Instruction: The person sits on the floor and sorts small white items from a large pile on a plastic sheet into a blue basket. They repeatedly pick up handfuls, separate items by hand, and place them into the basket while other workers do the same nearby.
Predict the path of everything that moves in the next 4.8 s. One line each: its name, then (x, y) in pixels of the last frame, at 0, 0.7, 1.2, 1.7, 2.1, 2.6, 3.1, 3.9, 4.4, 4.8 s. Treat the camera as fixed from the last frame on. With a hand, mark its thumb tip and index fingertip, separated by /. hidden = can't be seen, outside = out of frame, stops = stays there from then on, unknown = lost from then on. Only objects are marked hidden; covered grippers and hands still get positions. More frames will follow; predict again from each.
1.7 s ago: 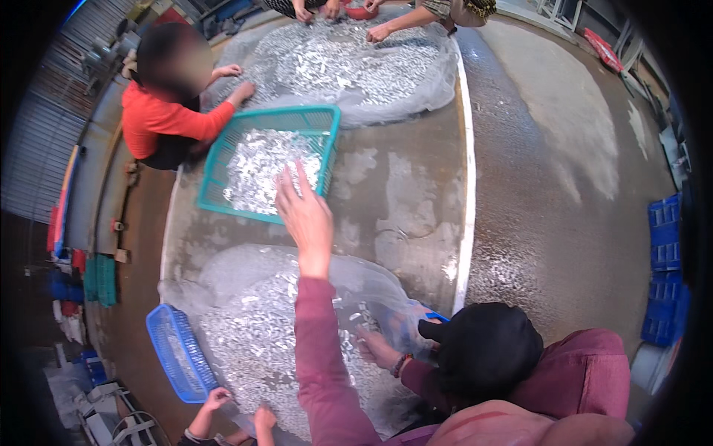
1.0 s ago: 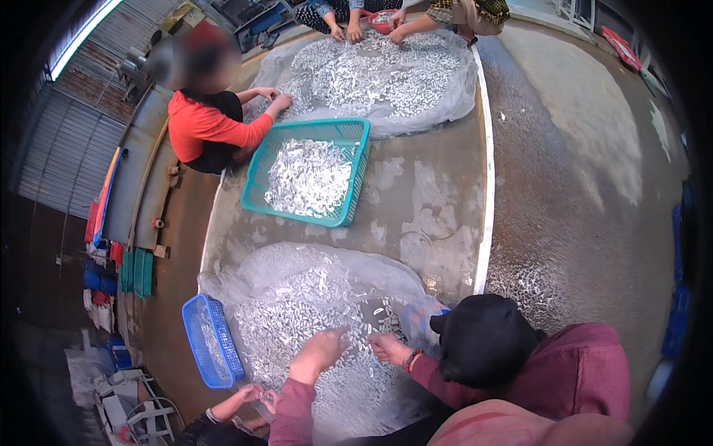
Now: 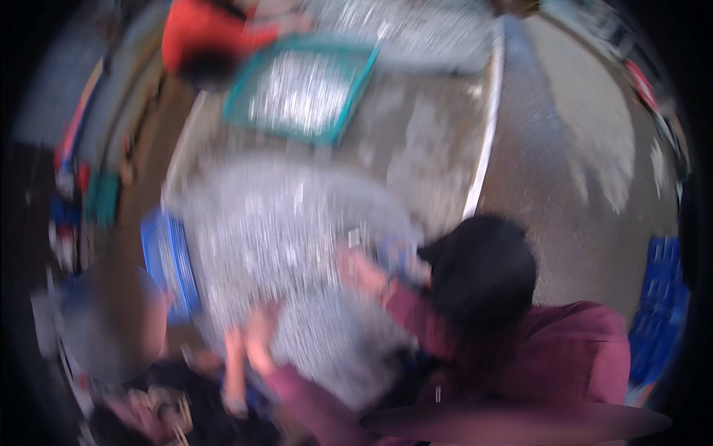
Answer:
left hand: (279, 300)/(276, 296) (340, 276)/(329, 268) (319, 288)/(315, 289) (341, 269)/(333, 272) (337, 273)/(330, 274) (336, 272)/(329, 275) (311, 277)/(304, 276) (307, 273)/(306, 264) stops
right hand: (344, 247)/(337, 249) (345, 237)/(335, 241) (343, 243)/(335, 242) (346, 240)/(339, 242) (348, 242)/(340, 246) (348, 243)/(340, 246) (336, 256)/(326, 260) (340, 249)/(340, 259) stops

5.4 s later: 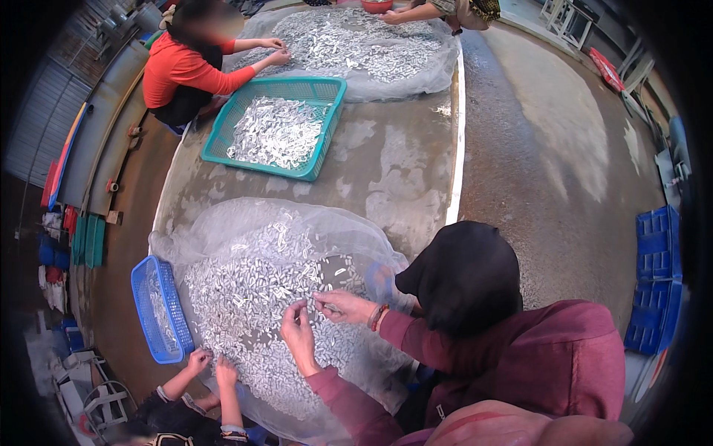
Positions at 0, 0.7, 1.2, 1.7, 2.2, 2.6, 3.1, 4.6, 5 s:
handful of small white fish pieces: (333, 308) (333, 306) (333, 306) (333, 307) (332, 308) (332, 308) (344, 293) (365, 267) (365, 276)
left hand: (303, 310)/(302, 304) (304, 308)/(304, 301) (300, 312)/(299, 305) (304, 310)/(304, 303) (306, 307)/(306, 302) (307, 308)/(307, 301) (308, 303)/(306, 296) (294, 285)/(293, 278) (347, 281)/(344, 277)
right hand: (318, 293)/(321, 306) (322, 294)/(315, 300) (321, 298)/(314, 299) (323, 302)/(314, 300) (320, 297)/(315, 301) (321, 295)/(315, 304) (331, 280)/(335, 288) (364, 250)/(360, 257) (362, 261)/(358, 257)

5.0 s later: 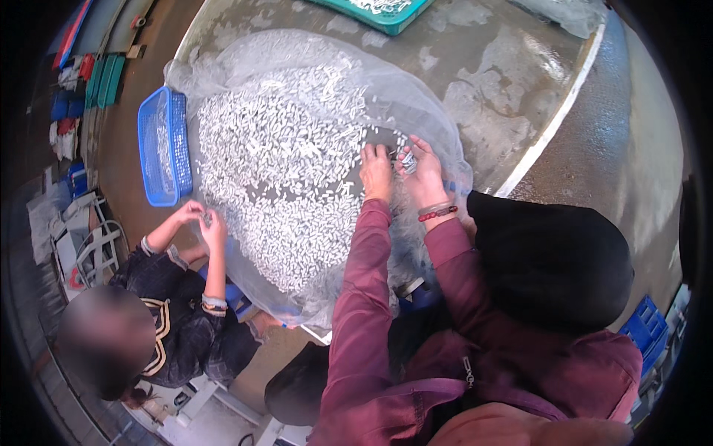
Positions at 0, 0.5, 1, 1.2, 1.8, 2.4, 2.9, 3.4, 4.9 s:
handful of small white fish pieces: (409, 163) (403, 160) (376, 176) (376, 175) (370, 177) (367, 183) (365, 181) (369, 183) (364, 190)
left hand: (385, 157)/(382, 152) (339, 187)/(333, 185) (345, 207)/(337, 203) (342, 204)/(336, 203) (343, 212)/(339, 210) (321, 194)/(312, 182) (345, 183)/(340, 168) (332, 186)/(330, 173) (366, 195)/(360, 185)
right hand: (413, 145)/(409, 138) (406, 137)/(395, 149) (371, 157)/(362, 157) (371, 155)/(363, 159) (364, 157)/(356, 161) (362, 159)/(353, 160) (367, 161)/(355, 161) (362, 161)/(360, 172) (360, 165)/(351, 173)

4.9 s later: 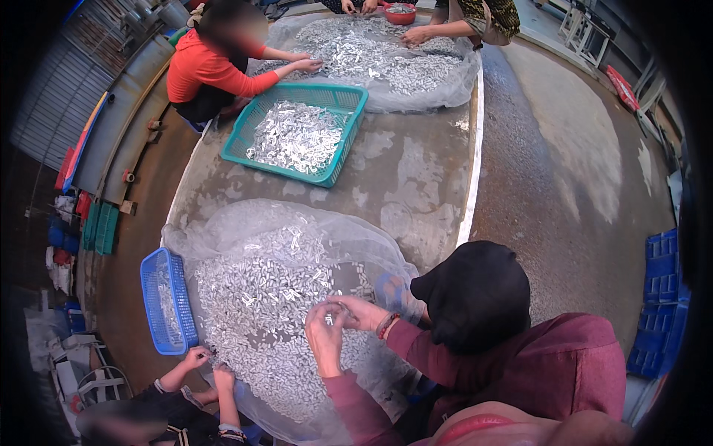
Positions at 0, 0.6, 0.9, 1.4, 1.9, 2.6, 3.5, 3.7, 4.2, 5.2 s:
left hand: (344, 315)/(337, 310) (351, 312)/(336, 307) (343, 310)/(329, 306) (337, 310)/(326, 306) (338, 312)/(327, 307) (341, 313)/(329, 307) (339, 317)/(331, 312) (336, 314)/(329, 311) (335, 312)/(329, 311) (321, 307)/(315, 302)

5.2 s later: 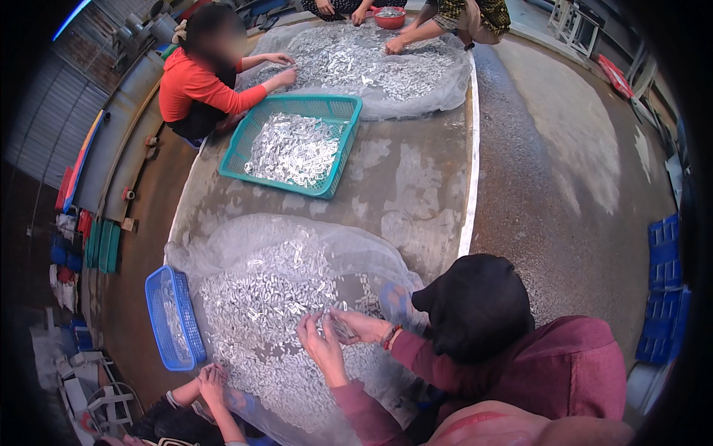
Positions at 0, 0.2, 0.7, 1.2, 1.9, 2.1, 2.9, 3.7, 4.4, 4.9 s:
handful of small white fish pieces: (343, 329) (345, 327) (347, 324) (349, 324) (364, 355) (364, 355) (376, 349) (368, 355) (372, 351) (375, 359)
left hand: (326, 320)/(320, 315) (326, 320)/(321, 316) (326, 319)/(321, 314) (325, 320)/(321, 313) (292, 137)/(227, 126) (302, 131)/(233, 133) (325, 325)/(321, 318) (223, 375)/(225, 364) (229, 376)/(233, 371) (237, 311)/(209, 298)
right hand: (333, 314)/(330, 323) (337, 310)/(333, 318) (341, 306)/(337, 313) (340, 309)/(338, 315) (346, 352)/(340, 348) (359, 359)/(351, 353) (355, 303)/(362, 288) (368, 310)/(347, 289) (365, 311)/(341, 292) (368, 363)/(366, 358)

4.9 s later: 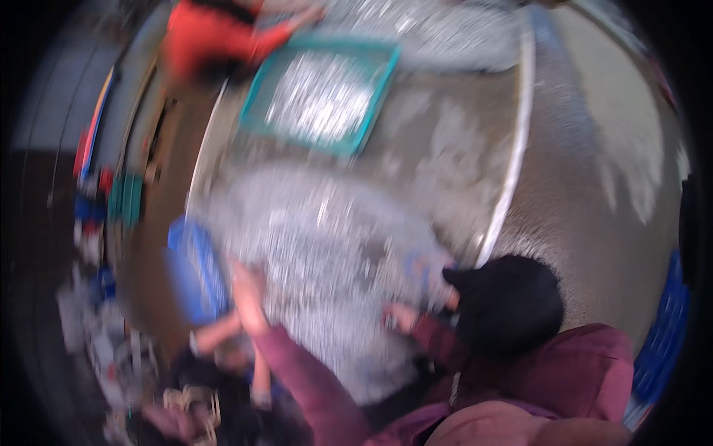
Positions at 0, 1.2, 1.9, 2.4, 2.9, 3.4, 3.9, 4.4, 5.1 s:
handful of small white fish pieces: (391, 320) (385, 321) (390, 293) (394, 268) (388, 277) (398, 271) (390, 269) (394, 268) (384, 282)
left hand: (258, 271)/(230, 258) (136, 241)/(140, 244) (198, 249)/(191, 233) (372, 266)/(366, 263) (366, 268)/(361, 262) (365, 270)/(357, 264) (351, 262)/(347, 261) (357, 287)/(349, 285) (355, 287)/(348, 286)
right hand: (384, 323)/(383, 318) (374, 315)/(376, 322) (376, 314)/(377, 322) (397, 246)/(388, 258) (387, 257)/(384, 269) (396, 251)/(394, 262) (389, 247)/(381, 259) (382, 246)/(385, 261) (374, 264)/(375, 277)

